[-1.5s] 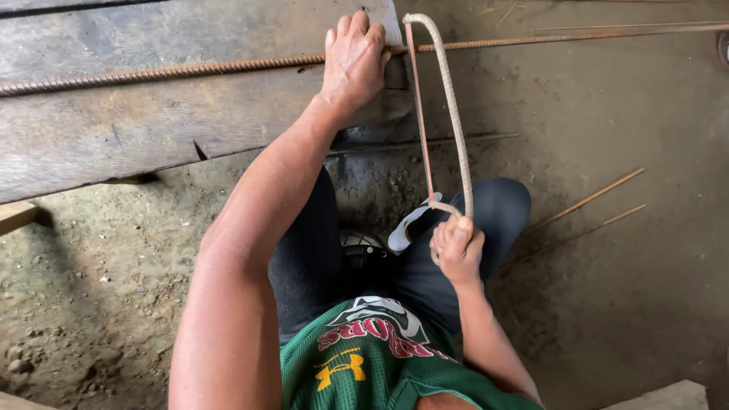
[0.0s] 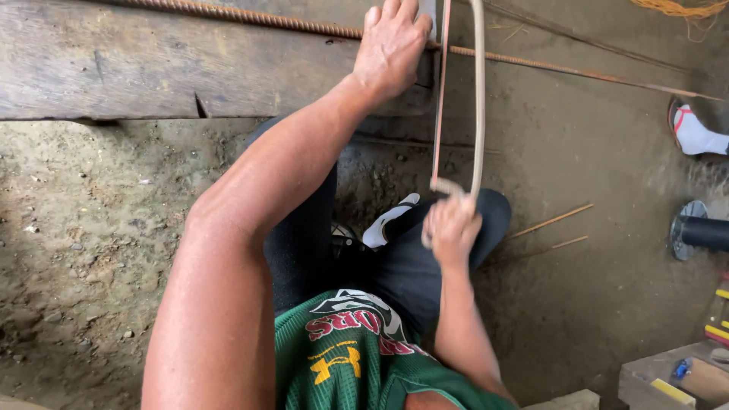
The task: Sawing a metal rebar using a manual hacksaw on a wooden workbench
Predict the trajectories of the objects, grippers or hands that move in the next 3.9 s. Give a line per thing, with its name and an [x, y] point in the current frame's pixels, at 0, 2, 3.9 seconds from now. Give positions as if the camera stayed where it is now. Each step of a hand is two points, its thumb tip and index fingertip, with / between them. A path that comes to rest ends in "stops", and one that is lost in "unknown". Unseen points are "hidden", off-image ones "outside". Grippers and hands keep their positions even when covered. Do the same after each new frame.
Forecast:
hacksaw with bent rebar frame: [477, 97] [467, 100] [466, 121]
left hand: [400, 56]/[415, 39] [413, 48]/[413, 39] [418, 50]/[409, 42]
right hand: [472, 209]/[451, 220] [451, 204]/[438, 189] [447, 209]/[435, 225]

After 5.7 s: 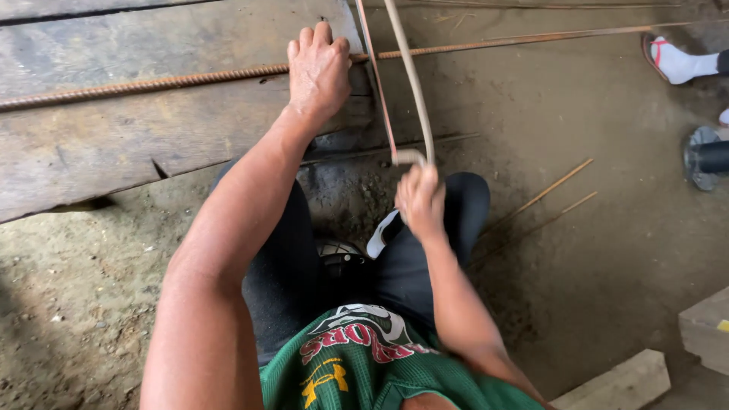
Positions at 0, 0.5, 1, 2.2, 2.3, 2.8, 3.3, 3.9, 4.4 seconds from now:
hacksaw with bent rebar frame: [412, 77] [403, 30] [387, 39] outside outside outside outside outside [402, 109]
left hand: [342, 65]/[338, 57] [345, 66]/[336, 61] [342, 64]/[330, 63] stops
right hand: [424, 177]/[421, 170] [412, 104]/[405, 117] [396, 139]/[387, 139] [401, 91]/[383, 109] [400, 91]/[384, 109] [394, 91]/[370, 100] [388, 91]/[369, 81] [404, 97]/[383, 108] [420, 207]/[418, 232]

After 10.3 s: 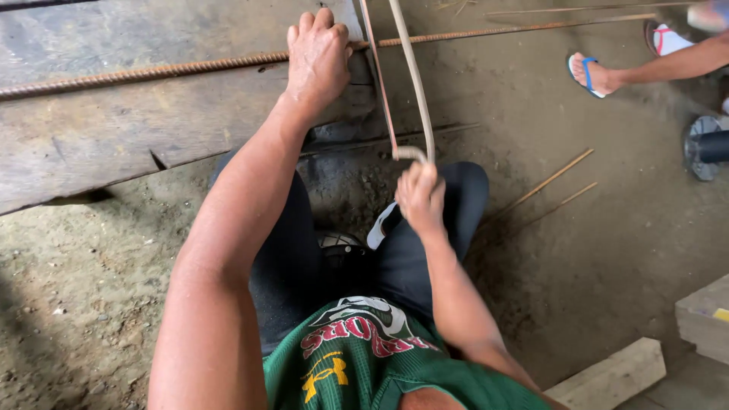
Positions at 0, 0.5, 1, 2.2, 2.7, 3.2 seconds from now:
hacksaw with bent rebar frame: [412, 74] outside [409, 17] [419, 88] [415, 70] [403, 32]
right hand: [417, 173]/[417, 171] [408, 114]/[407, 104] [426, 96]/[408, 113] [436, 195]/[432, 195] [424, 174]/[411, 165] [404, 87]/[396, 100]

